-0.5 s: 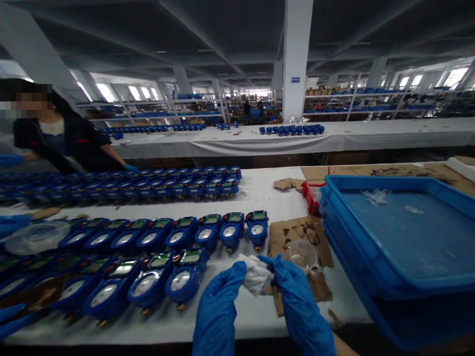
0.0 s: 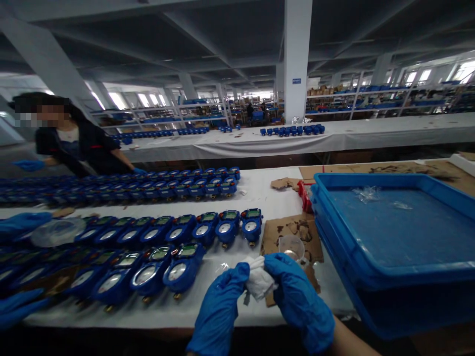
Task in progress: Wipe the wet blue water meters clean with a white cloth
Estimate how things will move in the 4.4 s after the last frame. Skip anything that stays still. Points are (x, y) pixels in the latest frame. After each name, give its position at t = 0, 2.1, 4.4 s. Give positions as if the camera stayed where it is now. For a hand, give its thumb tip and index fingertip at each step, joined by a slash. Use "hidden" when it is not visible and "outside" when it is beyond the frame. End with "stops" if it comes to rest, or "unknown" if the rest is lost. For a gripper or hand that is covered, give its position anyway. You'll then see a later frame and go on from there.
white cloth: (258, 278) (189, 297) (152, 269)
right hand: (267, 259)/(266, 267) (188, 302)/(188, 288) (155, 267)/(152, 272)

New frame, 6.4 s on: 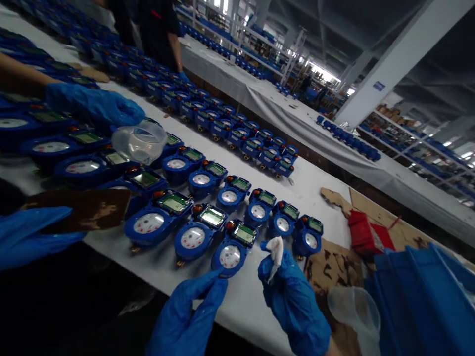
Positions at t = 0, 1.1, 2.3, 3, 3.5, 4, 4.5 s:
white cloth: (275, 253) (376, 325) (397, 333) (390, 331) (400, 330) (399, 345) outside
left hand: (226, 287)/(219, 279) (376, 326)/(351, 294) unknown
right hand: (279, 249)/(272, 246) (395, 343)/(380, 332) (421, 344)/(394, 306) (435, 347)/(405, 344) outside/(411, 353) outside/(396, 336) outside/(361, 345)

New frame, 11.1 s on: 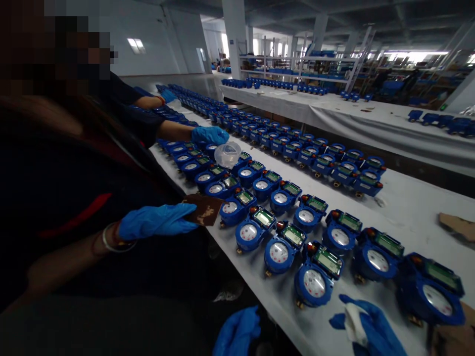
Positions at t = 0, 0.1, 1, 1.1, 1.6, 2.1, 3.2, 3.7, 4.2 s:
white cloth: hidden (317, 318) outside outside (277, 330) (245, 283) (241, 261) (253, 240) hidden

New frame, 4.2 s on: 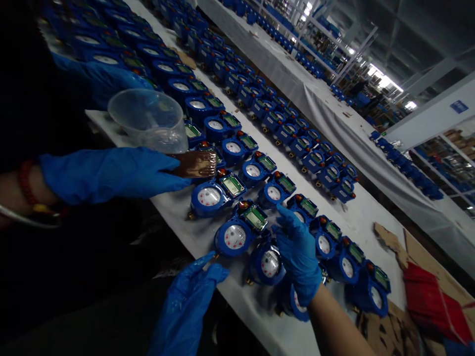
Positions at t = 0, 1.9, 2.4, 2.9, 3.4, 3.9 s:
right hand: (275, 230)/(279, 209) (265, 220)/(261, 205) (268, 220)/(263, 205) (270, 220)/(263, 207) (269, 221)/(262, 211) (270, 221)/(264, 207)

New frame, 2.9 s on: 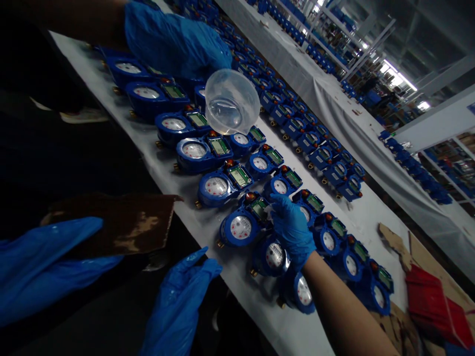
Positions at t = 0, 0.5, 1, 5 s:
white cloth: (268, 212) (269, 211) (270, 211) outside
right hand: (276, 212)/(269, 198) (275, 212)/(268, 202) (276, 212)/(270, 199) outside

